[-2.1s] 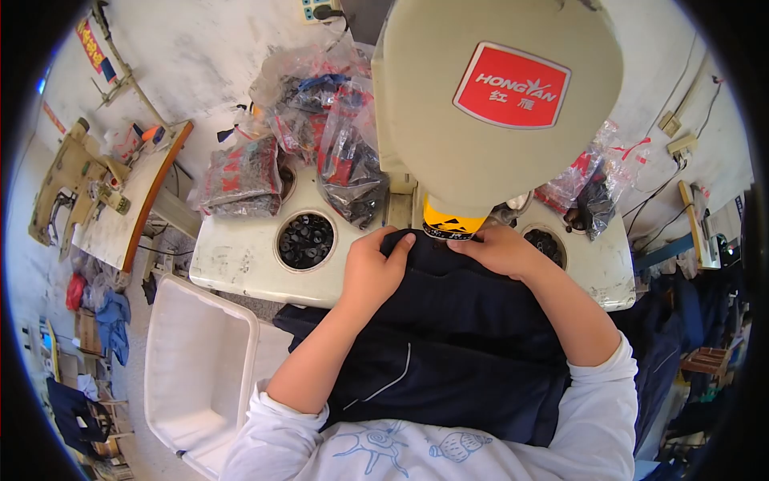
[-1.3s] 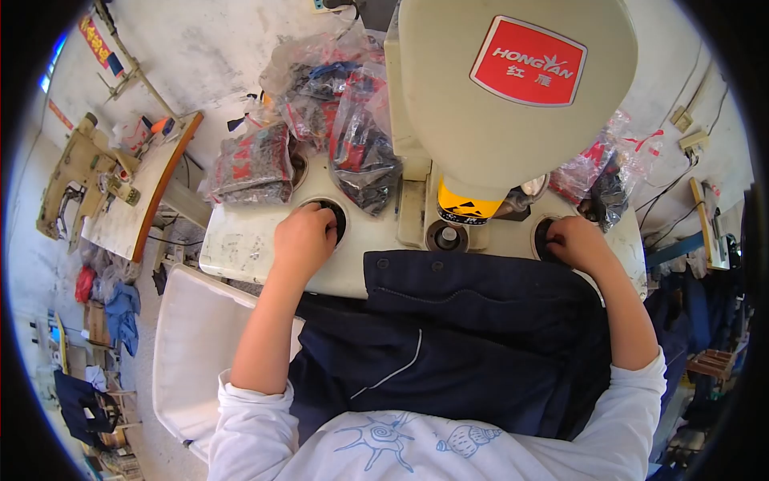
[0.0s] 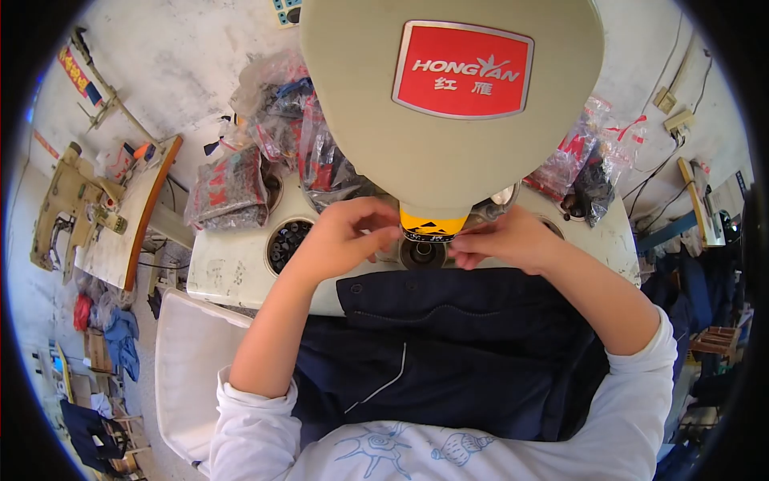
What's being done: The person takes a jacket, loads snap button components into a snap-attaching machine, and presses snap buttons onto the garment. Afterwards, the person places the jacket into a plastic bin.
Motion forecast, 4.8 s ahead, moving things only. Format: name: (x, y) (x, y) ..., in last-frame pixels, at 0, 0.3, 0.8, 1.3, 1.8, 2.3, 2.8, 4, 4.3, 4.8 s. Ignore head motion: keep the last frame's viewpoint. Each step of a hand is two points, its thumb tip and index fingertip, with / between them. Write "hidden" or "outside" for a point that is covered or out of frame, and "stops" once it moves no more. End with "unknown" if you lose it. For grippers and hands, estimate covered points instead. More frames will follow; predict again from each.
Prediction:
navy jacket: (445, 351) (445, 351) (435, 351) (387, 362) (396, 368) (386, 371) (407, 361) (409, 344) stops
left hand: (394, 237)/(396, 220) (335, 241)/(341, 239) (366, 294)/(373, 284) (230, 281)/(234, 279) (225, 270)/(226, 268) (211, 279)/(193, 264) (406, 280)/(396, 275) (406, 239)/(397, 233) (406, 238)/(398, 233) (406, 247)/(399, 240)
right hand: (455, 239)/(447, 233) (434, 231)/(426, 226) (458, 239)/(464, 233) (435, 307)/(443, 301) (537, 330)/(536, 326) (458, 336)/(461, 339) (451, 292)/(454, 289) (441, 249)/(444, 243) (441, 248)/(444, 247) (442, 258)/(448, 257)

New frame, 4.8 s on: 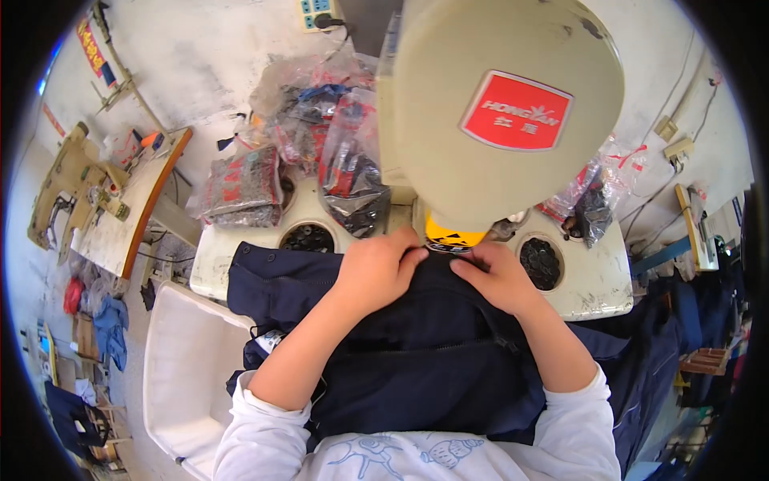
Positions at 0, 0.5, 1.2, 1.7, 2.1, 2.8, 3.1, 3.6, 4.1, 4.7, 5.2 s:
navy jacket: (408, 351) (407, 365) (407, 365) (407, 365) (407, 365) (407, 365) (407, 365) (407, 365) (411, 371) (376, 385) (398, 382)
small black snap cap: hidden hidden (539, 251) (538, 252) (538, 251) (531, 259) (531, 258) (473, 254) hidden hidden hidden
left hand: (421, 256)/(414, 249) (319, 255)/(317, 250) (319, 252)/(316, 249) (320, 254)/(319, 249) (315, 250)/(314, 249) (315, 253)/(314, 252) (311, 243)/(311, 239) (435, 259)/(436, 233) (414, 311)/(398, 301) (205, 328)/(194, 312) (363, 345)/(361, 336)
right hand: (454, 269)/(458, 268) (543, 271)/(545, 255) (545, 254)/(546, 250) (544, 259)/(545, 252) (544, 257)/(545, 250) (536, 264)/(536, 259) (535, 265)/(534, 258) (479, 256)/(474, 247) (468, 261)/(459, 251) (465, 376)/(463, 372) (475, 385)/(478, 375)

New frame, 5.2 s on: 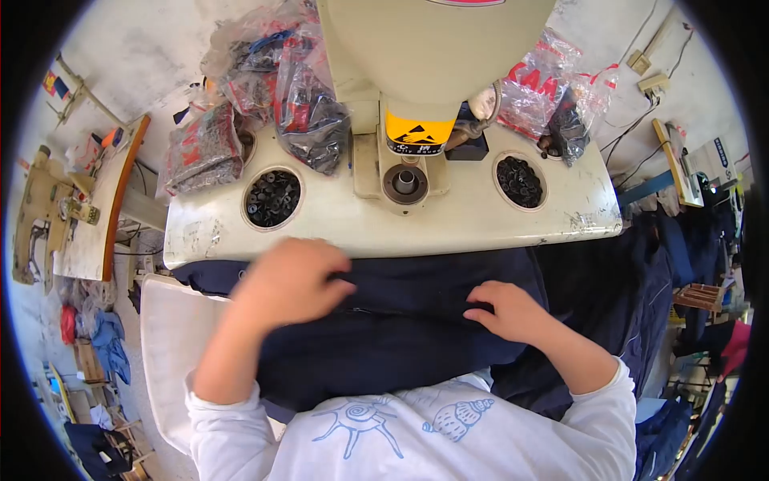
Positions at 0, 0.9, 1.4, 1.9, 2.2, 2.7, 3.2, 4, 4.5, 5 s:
navy jacket: (390, 327) (398, 275) (397, 277) (400, 277) (402, 279) (399, 306) (399, 306) (399, 306) (399, 306) (418, 317)
left hand: (341, 282)/(337, 272) (373, 166)/(358, 180) (379, 165)/(362, 178) (381, 169)/(364, 182) (380, 168)/(365, 182) (291, 190)/(287, 184) (295, 193)/(293, 187) (399, 179)/(398, 166) (359, 186)/(353, 175) (380, 273)/(366, 270)
right hand: (471, 316)/(472, 304) (424, 170)/(416, 156) (433, 177)/(429, 162) (424, 175)/(417, 151) (427, 176)/(421, 163) (504, 193)/(506, 188) (521, 190)/(524, 181) (502, 169)/(498, 166) (424, 158)/(408, 156) (584, 248)/(580, 232)

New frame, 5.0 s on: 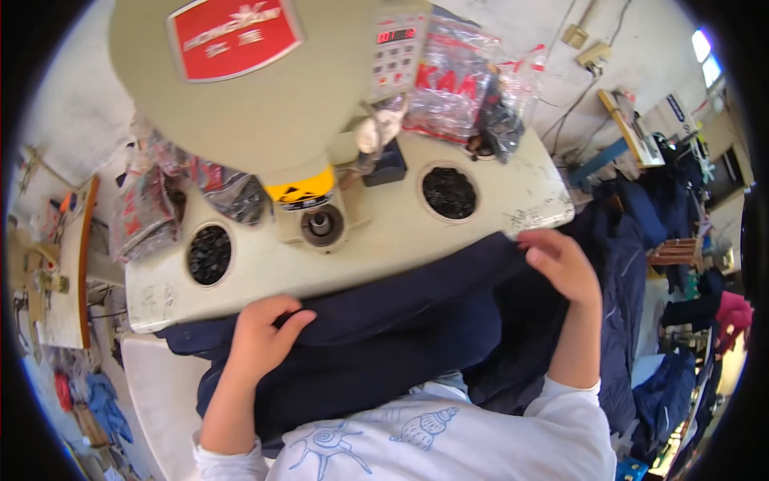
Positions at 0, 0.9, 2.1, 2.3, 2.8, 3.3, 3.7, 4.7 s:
navy jacket: (367, 346) (356, 346) (349, 329) (352, 329) (336, 361) (361, 349) (318, 367) (325, 369)
left hand: (311, 318)/(298, 316) (350, 252)/(349, 258) (304, 224)/(305, 230) (303, 222)/(304, 230) (393, 373)/(374, 329) (267, 403)/(264, 398) (306, 436)/(304, 428) (244, 391)/(216, 385)
right hand: (525, 252)/(520, 234) (377, 243)/(382, 240) (339, 213)/(342, 208) (336, 211)/(339, 205) (593, 278)/(589, 255) (574, 283)/(575, 279) (375, 412)/(352, 391) (353, 335)/(350, 318)

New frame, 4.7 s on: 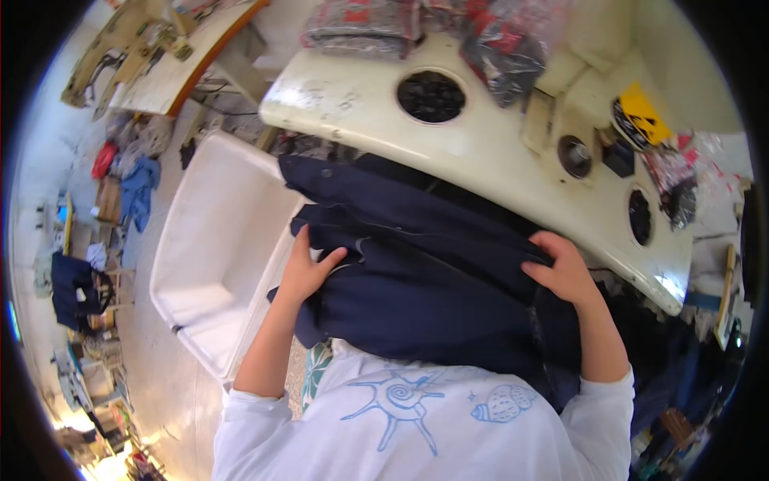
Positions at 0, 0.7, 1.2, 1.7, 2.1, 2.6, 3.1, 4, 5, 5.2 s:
navy jacket: (427, 283) (479, 285) (425, 271) (467, 274) (437, 275) (436, 283) (413, 293) (114, 274) (215, 218) (248, 221)
left hand: (335, 250)/(302, 225) (351, 214)/(319, 186) (334, 239)/(308, 218) (473, 236)/(462, 206) (424, 331)/(399, 317) (350, 239)/(354, 231) (338, 272)/(333, 250) (84, 288)/(81, 275) (214, 205)/(211, 201) (271, 214)/(271, 216)
right hand: (522, 269)/(524, 252) (440, 357)/(424, 319) (493, 192)/(489, 180) (428, 309)/(422, 298) (463, 197)/(456, 197) (557, 303)/(560, 296) (469, 271)/(465, 235) unknown

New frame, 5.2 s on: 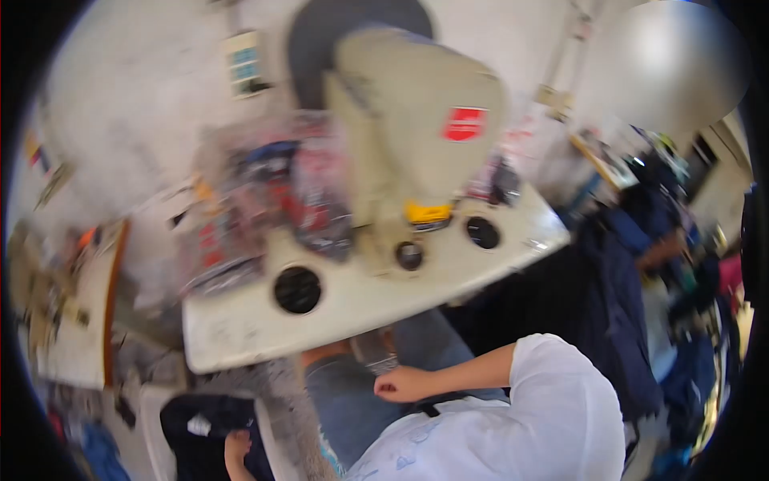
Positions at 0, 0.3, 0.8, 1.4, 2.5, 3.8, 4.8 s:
navy jacket: (577, 313) (577, 313) (621, 293) (691, 246) (584, 324) (449, 301) (463, 287)
left hand: (245, 431)/(246, 433) (289, 400)/(286, 398) (423, 364)/(412, 357) (584, 284)/(571, 268) (386, 420)/(371, 408) (387, 316)/(379, 302) (381, 300)/(376, 290)
right hand: (384, 397)/(381, 393) (509, 351)/(508, 348) (582, 331)/(596, 323) (586, 335)/(586, 324) (521, 375)/(493, 367) (409, 273)/(410, 262) (397, 295)/(398, 283)

